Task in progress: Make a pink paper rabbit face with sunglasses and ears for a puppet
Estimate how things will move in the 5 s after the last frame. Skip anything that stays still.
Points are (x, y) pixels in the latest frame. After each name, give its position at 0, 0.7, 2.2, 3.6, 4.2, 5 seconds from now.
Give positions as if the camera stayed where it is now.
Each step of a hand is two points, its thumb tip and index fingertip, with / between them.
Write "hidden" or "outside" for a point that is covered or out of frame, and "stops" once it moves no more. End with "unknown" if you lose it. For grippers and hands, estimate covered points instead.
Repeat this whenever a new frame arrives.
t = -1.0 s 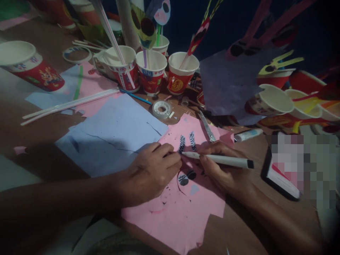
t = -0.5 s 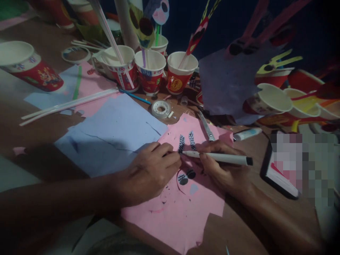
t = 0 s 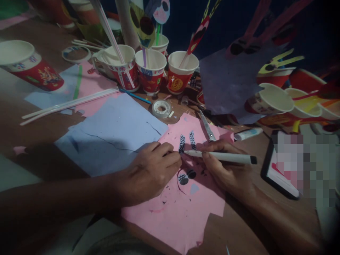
white marker pen: (221, 156) (222, 156) (221, 199) (232, 164) (221, 168) (212, 177)
black marker cap: hidden hidden (153, 137) (166, 146) (169, 156) (165, 168)
left hand: (172, 168)/(180, 163) (171, 169)/(179, 165) (160, 137)/(168, 135) (170, 150)/(179, 144) (175, 160)/(184, 156) (177, 181)/(171, 184)
right hand: (204, 151)/(204, 154) (204, 151)/(204, 152) (202, 185)/(192, 181) (223, 165)/(222, 159) (211, 170)/(210, 166) (205, 182)/(201, 175)

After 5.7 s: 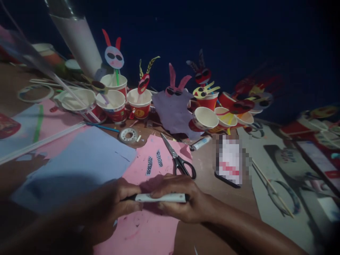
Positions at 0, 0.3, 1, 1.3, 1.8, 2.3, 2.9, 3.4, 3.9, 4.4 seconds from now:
white marker pen: (160, 198) (161, 198) (128, 142) (123, 140) (129, 146) (129, 148) stops
black marker cap: (129, 198) (130, 198) (103, 160) (107, 154) (110, 157) (112, 161) (106, 163) stops
right hand: (157, 209)/(148, 200) (156, 211)/(149, 203) (169, 161)/(163, 160) (168, 160)/(162, 156) (151, 161)/(146, 155) (153, 163)/(152, 165) (160, 159)/(152, 157) (159, 162)/(150, 161) (162, 152)/(157, 148) (151, 162)/(152, 167)

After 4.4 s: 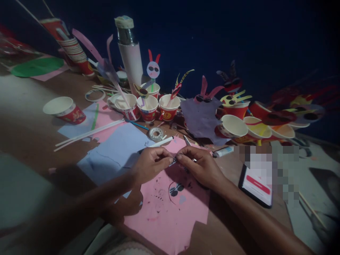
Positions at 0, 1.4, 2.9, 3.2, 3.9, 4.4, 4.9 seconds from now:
black-patterned paper rabbit ear: (174, 161) (180, 157) (179, 160) (178, 161) (174, 154) (177, 184) (179, 182)
pink paper rabbit face with sunglasses: (177, 193) (179, 179) (172, 175) (171, 176) (169, 170) stops
left hand: (174, 159)/(171, 163) (177, 173)/(173, 170) (175, 164)/(177, 149) (174, 165)/(177, 151) (171, 158)/(171, 147) (162, 164)/(172, 167) (168, 169)/(180, 167)
right hand: (177, 157)/(177, 161) (184, 151)/(185, 154) (183, 154)/(180, 156) (181, 156)/(179, 158) (174, 159)/(175, 164) (180, 175)/(175, 175) (184, 170)/(176, 170)

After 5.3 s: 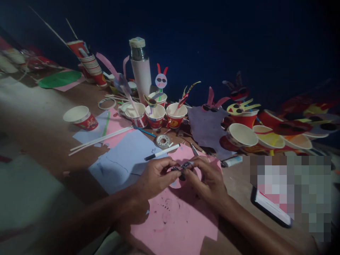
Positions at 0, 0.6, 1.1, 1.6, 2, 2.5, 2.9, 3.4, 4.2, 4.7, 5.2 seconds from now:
black-patterned paper rabbit ear: (185, 166) (186, 161) (185, 160) (185, 161) (185, 162) (182, 160) (183, 160) (179, 157) (179, 157) (181, 160) (182, 160)
left hand: (181, 172)/(183, 172) (182, 172)/(180, 172) (181, 170)/(180, 172) (181, 170)/(179, 172) (181, 171)/(179, 171) (181, 168)/(177, 169) (181, 168)/(179, 170) (180, 166)/(175, 169) (180, 167)/(176, 169) (180, 169)/(176, 173) (180, 170)/(177, 172)
right hand: (186, 169)/(186, 173) (184, 167)/(187, 174) (183, 167)/(184, 172) (183, 168)/(188, 174) (184, 169)/(187, 173) (185, 165)/(187, 173) (184, 167)/(187, 173) (191, 157)/(191, 171) (188, 159)/(188, 171) (183, 164)/(186, 173) (182, 165)/(185, 174)

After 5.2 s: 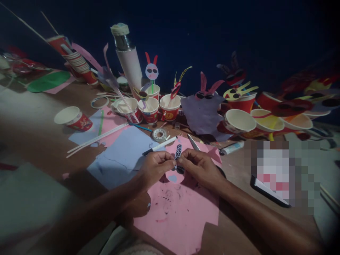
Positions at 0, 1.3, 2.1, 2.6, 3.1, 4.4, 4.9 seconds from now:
right hand: (178, 157)/(182, 165) (179, 158)/(183, 166) (180, 158)/(182, 166) (179, 159)/(181, 166) (180, 157)/(182, 165) (191, 159)/(189, 161) (193, 156)/(190, 159)

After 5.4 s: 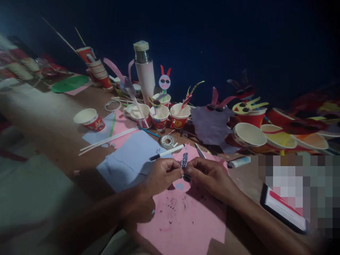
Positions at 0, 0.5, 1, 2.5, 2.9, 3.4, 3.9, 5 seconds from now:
white marker pen: (171, 152) (171, 152) (171, 152) (171, 152) (171, 152) (171, 152) (171, 152) (180, 150)
black-patterned paper rabbit ear: (184, 161) (186, 163) (188, 159) (188, 162) (196, 157) (193, 158) stops
pink paper rabbit face with sunglasses: (182, 183) (183, 185) (182, 179) (180, 174) (180, 170) hidden hidden (177, 186)
left hand: (186, 170)/(181, 175) (187, 173)/(181, 177) (185, 168)/(183, 171) (181, 168)/(175, 173) (180, 164)/(179, 167) (179, 182)/(181, 189) (178, 203)/(179, 196) (164, 160)/(166, 160)
right hand: (188, 168)/(189, 175) (187, 169)/(192, 178) (187, 165)/(191, 173) (194, 157)/(191, 156) (203, 151)/(202, 158) (197, 156)/(195, 159) (202, 154)/(198, 148) (199, 157)/(195, 154)

